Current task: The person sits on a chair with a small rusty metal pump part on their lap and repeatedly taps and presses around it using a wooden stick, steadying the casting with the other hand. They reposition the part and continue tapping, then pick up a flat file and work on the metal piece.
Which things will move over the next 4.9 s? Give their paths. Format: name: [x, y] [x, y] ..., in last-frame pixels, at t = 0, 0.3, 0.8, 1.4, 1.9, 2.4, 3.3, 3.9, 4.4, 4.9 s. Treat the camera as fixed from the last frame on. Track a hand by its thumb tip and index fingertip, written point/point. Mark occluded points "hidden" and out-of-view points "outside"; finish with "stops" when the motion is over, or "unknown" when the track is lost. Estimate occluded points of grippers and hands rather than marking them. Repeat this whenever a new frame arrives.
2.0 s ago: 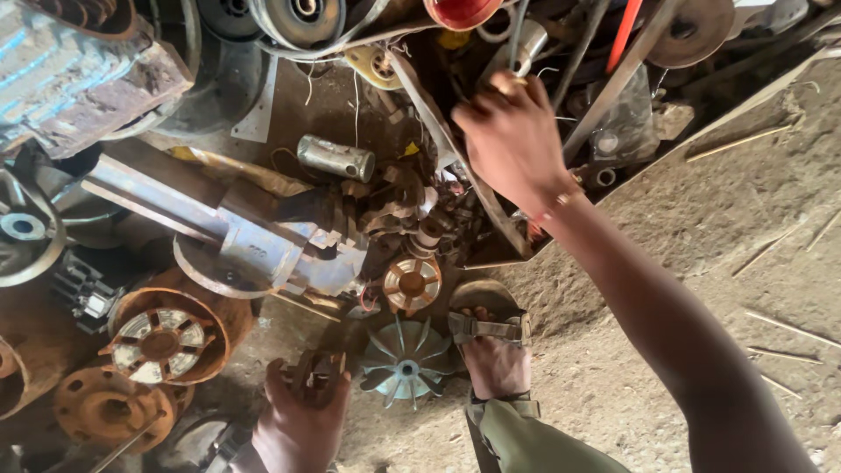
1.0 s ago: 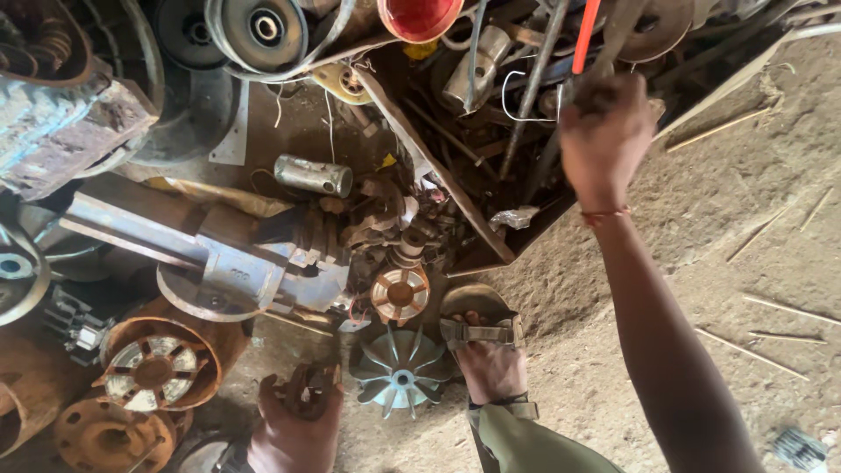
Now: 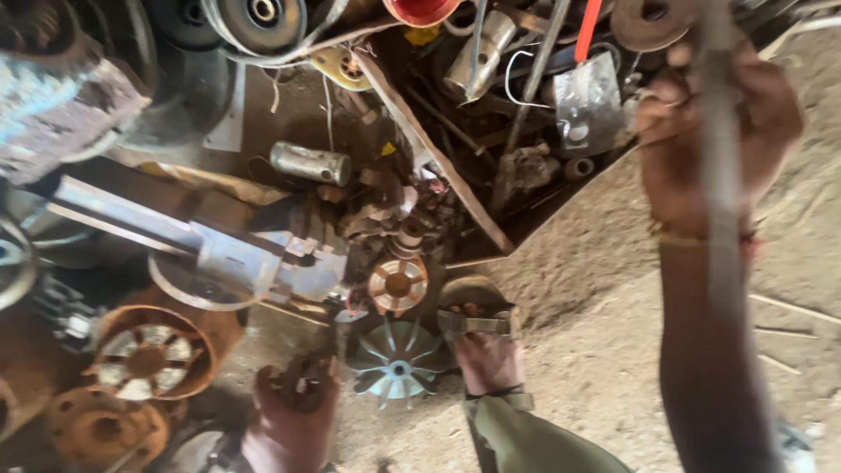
long flat metal file: [716, 79] [598, 76] [601, 135] [529, 180] hidden hidden hidden hidden [366, 401] [382, 414]
small rusty metal pump casting: [305, 385] [304, 389] [316, 392] [328, 369] [317, 367] [298, 370] [315, 368] [326, 366] [320, 359] [316, 364]
left hand: [325, 370]/[269, 371] [330, 380]/[268, 375] [345, 388]/[270, 378] [347, 377]/[278, 364] [331, 378]/[262, 359] [334, 390]/[302, 370] [312, 411]/[256, 409] [347, 382]/[326, 363] [319, 373]/[288, 351] [321, 369]/[281, 364]
right hand: [722, 65]/[702, 54] [595, 138]/[574, 116] [573, 197]/[538, 191] [528, 239]/[531, 218] [540, 232]/[551, 242] [402, 266]/[414, 268] [307, 403]/[310, 399] outside [405, 460]/[404, 446] [408, 460]/[407, 450]

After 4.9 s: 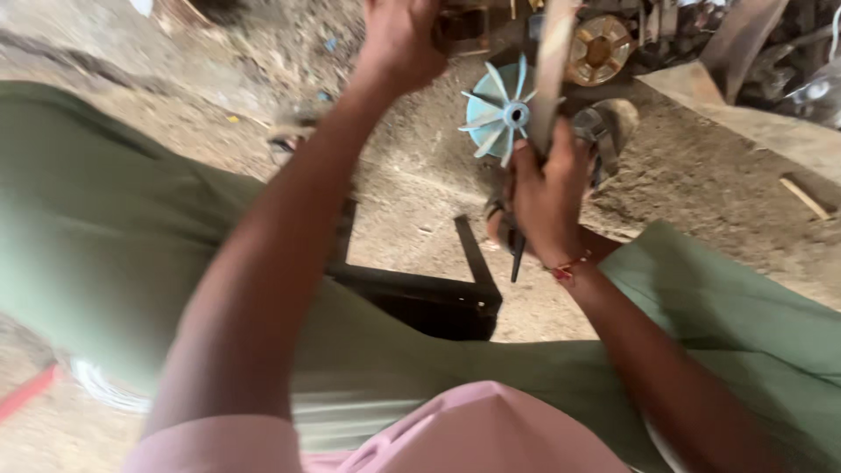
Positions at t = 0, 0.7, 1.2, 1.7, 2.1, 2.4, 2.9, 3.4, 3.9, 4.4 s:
long flat metal file: [548, 85] [499, 128] [487, 106] [521, 85] [528, 94] [541, 98] [510, 113] [520, 89] [516, 113] [505, 97]
small rusty metal pump casting: [456, 26] [455, 13] [429, 14] [435, 16] [437, 19] [439, 20] [439, 23] [438, 20] [433, 24] [427, 23]
left hand: [442, 42]/outside [450, 55]/outside [423, 64]/outside [421, 50]/outside [415, 47]/outside [418, 46]/outside [415, 43]/outside [412, 48]/outside [415, 53]/outside [402, 56]/outside
right hand: [519, 143]/[527, 135] [477, 173]/[481, 170] [494, 151]/[501, 139] [524, 152]/[534, 146] [522, 153]/[535, 136] [530, 155]/[548, 142] [519, 174]/[530, 166] [522, 164]/[533, 149] [519, 174]/[530, 169] [516, 171]/[524, 171]

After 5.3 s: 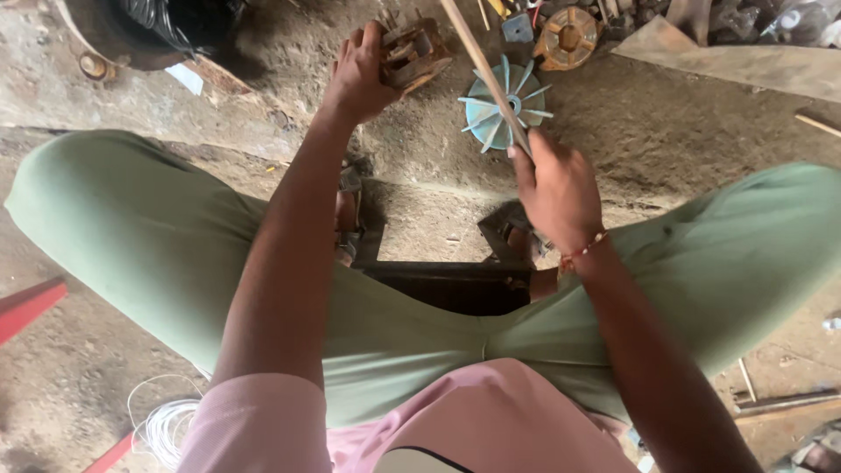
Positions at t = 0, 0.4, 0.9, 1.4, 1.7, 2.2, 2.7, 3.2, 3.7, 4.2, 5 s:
long flat metal file: [497, 95] [472, 86] [519, 76] [534, 49] [489, 88] [499, 100] [477, 81] [499, 91] [467, 82] [491, 96] [465, 88]
small rusty metal pump casting: [413, 56] [403, 62] [418, 54] [429, 51] stops
left hand: [398, 94]/[377, 36] [399, 89]/[372, 28] [417, 85]/outside [424, 63]/[409, 28] [419, 74]/[399, 17] [420, 65]/[413, 21] [427, 66]/[414, 30] [421, 69]/[408, 29] [427, 64]/[410, 27] [429, 67]/[409, 25] [423, 91]/[405, 25]
right hand: [514, 156]/[524, 159] [509, 156]/[524, 161] [522, 132]/[531, 135] [527, 108]/[536, 122] [502, 140]/[506, 111] [513, 159]/[513, 113] [505, 149]/[510, 102] [514, 149]/[512, 105] [501, 144]/[502, 104] [509, 149]/[506, 107] [510, 147]/[499, 101]

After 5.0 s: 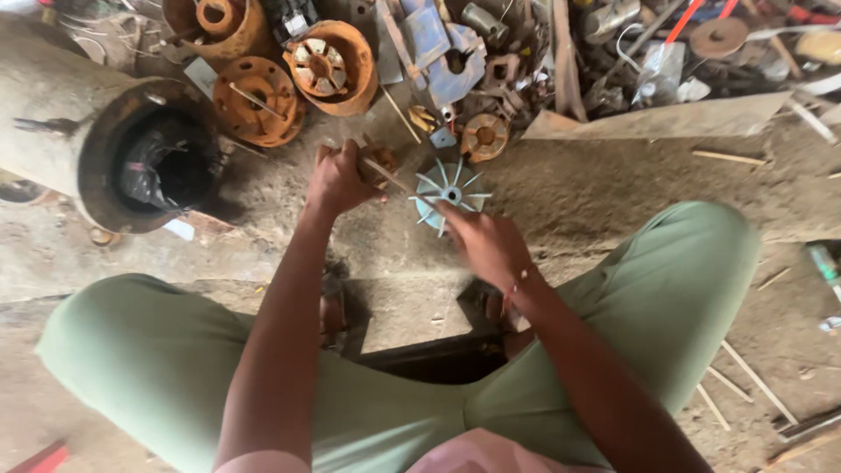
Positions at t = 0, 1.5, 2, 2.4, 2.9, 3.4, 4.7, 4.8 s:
long flat metal file: [410, 192] [391, 178] [417, 190] [413, 180] [400, 174] [411, 195] [385, 176] [401, 192]
small rusty metal pump casting: [376, 167] [365, 171] [368, 170] [366, 171] stops
left hand: [381, 199]/[357, 153] [372, 200]/[345, 154] [373, 193]/[346, 152] [372, 192]/[347, 157] [367, 199]/[347, 163] [363, 200]/[334, 150] [363, 202]/[339, 156] [360, 202]/[337, 158]
right hand: [461, 230]/[441, 196] [430, 219]/[423, 198] [435, 227]/[430, 205] [430, 220]/[427, 197] [425, 223]/[424, 198] [432, 230]/[424, 207] [422, 223]/[417, 197] [431, 226]/[422, 200]

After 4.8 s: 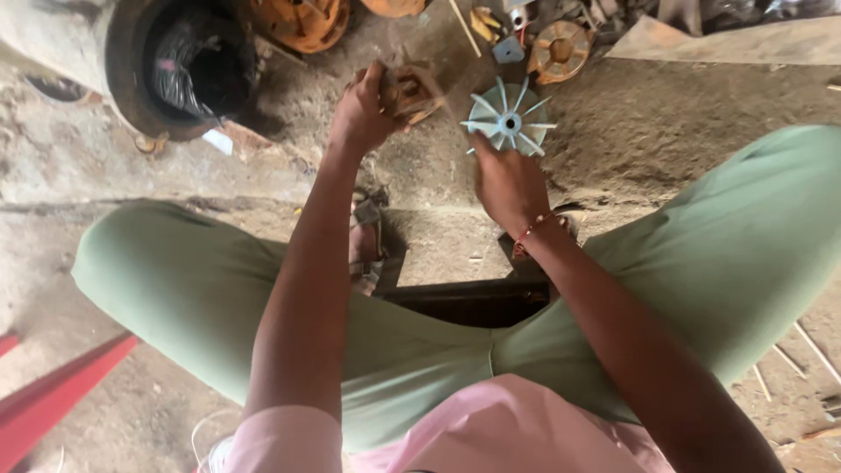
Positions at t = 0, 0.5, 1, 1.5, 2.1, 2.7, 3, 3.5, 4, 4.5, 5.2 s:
long flat metal file: [453, 116] [456, 100] [428, 89] [452, 108] [431, 92] [461, 83] [471, 108] [463, 86] [451, 75] [445, 93] [444, 99]
left hand: [406, 126]/[384, 71] [405, 123]/[383, 67] [405, 122]/[384, 70] [403, 124]/[379, 69] [405, 119]/[382, 66] [410, 124]/[389, 70] [406, 120]/[385, 62] [407, 121]/[387, 72] [400, 126]/[376, 52] [410, 126]/[374, 42] [408, 118]/[376, 73]
right hand: [484, 158]/[477, 127] [480, 148]/[478, 121] [470, 148]/[469, 113] [480, 152]/[473, 116] [478, 147]/[471, 113] [489, 136]/[489, 102] [489, 143]/[487, 113] [487, 137]/[489, 104] [479, 132]/[478, 101] [468, 148]/[471, 136] [471, 153]/[479, 147]

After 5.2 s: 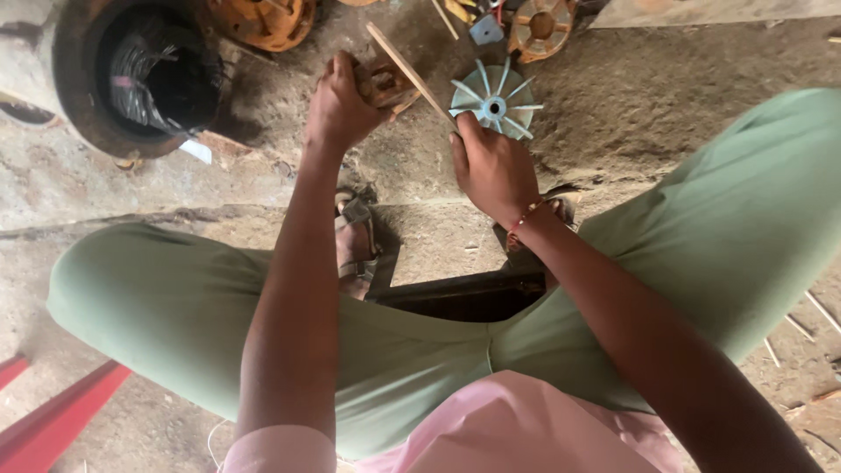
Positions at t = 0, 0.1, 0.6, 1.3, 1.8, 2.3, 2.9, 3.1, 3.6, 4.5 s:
long flat metal file: [422, 87] [414, 100] [424, 99] [442, 104] [439, 75] [432, 98] [465, 83] [440, 108] [468, 119] [441, 83]
small rusty metal pump casting: [386, 88] [385, 82] [390, 81] [392, 80] [396, 78] stops
left hand: [389, 108]/[352, 64] [390, 103]/[352, 63] [400, 94]/[359, 59] [390, 105]/[356, 58] [395, 105]/[359, 64] [396, 94]/[364, 62] [401, 91]/[370, 65] [403, 86]/[366, 65] [404, 85]/[368, 59] [399, 119]/[365, 57]
right hand: [455, 141]/[463, 133] [455, 151]/[461, 138] [461, 147]/[466, 132] [464, 146]/[471, 132] [463, 140]/[474, 129] [462, 152]/[472, 145] [479, 148]/[489, 139] [468, 156]/[473, 154] [471, 152]/[483, 150] [469, 151]/[479, 146]

